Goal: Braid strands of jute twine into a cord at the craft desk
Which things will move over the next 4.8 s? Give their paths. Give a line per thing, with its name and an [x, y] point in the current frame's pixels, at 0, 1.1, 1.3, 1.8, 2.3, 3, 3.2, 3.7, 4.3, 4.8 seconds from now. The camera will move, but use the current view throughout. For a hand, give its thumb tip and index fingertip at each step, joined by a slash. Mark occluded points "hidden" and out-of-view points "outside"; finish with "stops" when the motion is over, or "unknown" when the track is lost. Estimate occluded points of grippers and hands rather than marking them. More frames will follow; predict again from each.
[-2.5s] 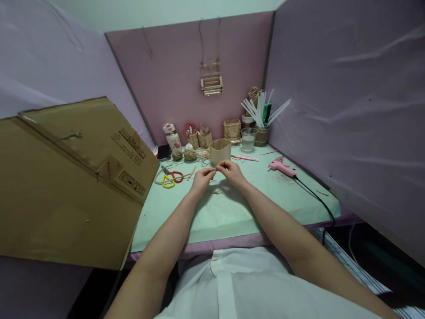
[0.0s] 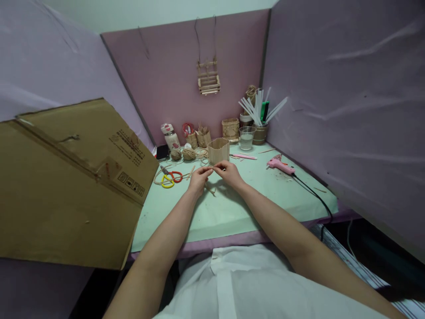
left hand: [214, 170]/[212, 169] [218, 174]/[217, 178] [221, 174]/[220, 178] [219, 173]/[221, 173] [217, 170]/[218, 172] [218, 172]/[220, 174] [220, 173]/[222, 175] [213, 169]/[215, 170] [214, 171]/[217, 171] [216, 173]/[219, 174]
right hand: [214, 168]/[214, 169] [218, 166]/[218, 169] [222, 163]/[221, 165] [220, 162]/[220, 164] [216, 165]/[218, 167] [219, 162]/[221, 166] [222, 159]/[224, 164] [217, 168]/[216, 167] stops

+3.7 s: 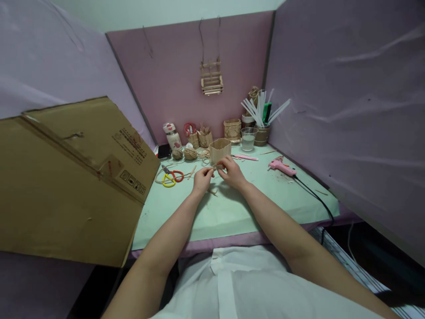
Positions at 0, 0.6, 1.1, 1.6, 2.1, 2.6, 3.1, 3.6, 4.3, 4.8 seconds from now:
braided jute twine strands: [214, 169] [215, 169] [218, 172] [216, 170] [216, 170] [215, 170] [215, 169] [214, 169] [211, 183] [215, 172]

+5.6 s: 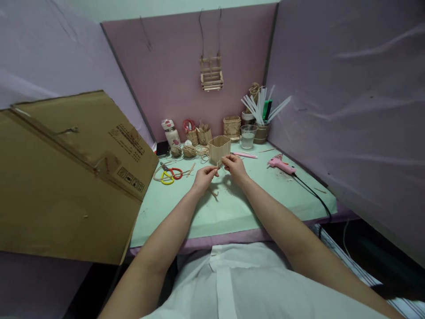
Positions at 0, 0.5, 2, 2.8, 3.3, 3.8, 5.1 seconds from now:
right hand: [222, 158]/[224, 161] [223, 154]/[223, 164] [216, 167]/[213, 167] [217, 163]/[219, 164] [216, 165]/[217, 167] [215, 165]/[217, 166] [216, 166]/[218, 163]

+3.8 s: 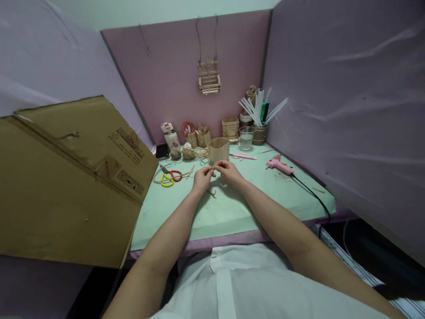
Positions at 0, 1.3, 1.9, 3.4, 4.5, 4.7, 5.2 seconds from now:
braided jute twine strands: [214, 168] [212, 170] [212, 171] [210, 187] [222, 175] [222, 174] [220, 169]
left hand: [213, 170]/[216, 169] [213, 171]/[213, 172] [212, 171]/[212, 173] [212, 169]/[210, 171] [222, 177]/[222, 181] [222, 175]/[223, 178] [219, 171]/[221, 171]
right hand: [214, 166]/[216, 168] [215, 168]/[216, 165] [215, 168]/[215, 166] [214, 169]/[213, 171] [222, 165]/[223, 167] [224, 163]/[224, 165] [222, 161]/[224, 164]

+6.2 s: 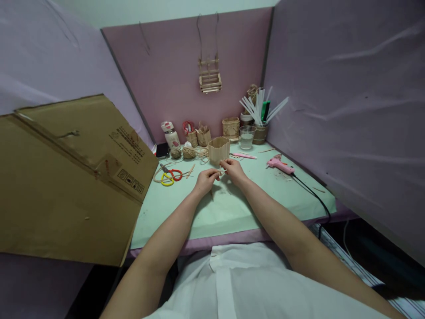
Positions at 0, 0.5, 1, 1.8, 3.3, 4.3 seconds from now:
left hand: [220, 173]/[221, 177] [222, 173]/[224, 177] [212, 169]/[214, 170] [215, 170]/[218, 171] [212, 171]/[213, 170] [213, 170]/[210, 168]
right hand: [220, 161]/[222, 166] [224, 158]/[225, 167] [217, 170]/[212, 166] [216, 165]/[216, 167] [215, 169]/[214, 166] [215, 169]/[216, 164]

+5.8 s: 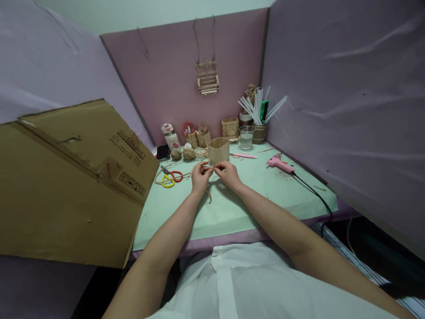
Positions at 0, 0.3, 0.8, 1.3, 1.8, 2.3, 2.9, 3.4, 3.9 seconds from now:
braided jute twine strands: [212, 169] [212, 170] [211, 190] [208, 184] [211, 173] [217, 171] [222, 172] [219, 168] [218, 168]
left hand: [213, 169]/[208, 163] [214, 169]/[208, 163] [211, 171]/[208, 169] [212, 169]/[207, 166] [213, 167]/[209, 166] [217, 172]/[216, 175] [223, 173]/[222, 176] [218, 169]/[220, 170] [216, 169]/[217, 169]
right hand: [215, 168]/[214, 169] [216, 169]/[215, 170] [213, 171]/[212, 172] [211, 171]/[213, 171] [212, 168]/[214, 169] [215, 166]/[216, 169] [223, 160]/[225, 164] [221, 158]/[224, 161] [220, 155]/[220, 164]

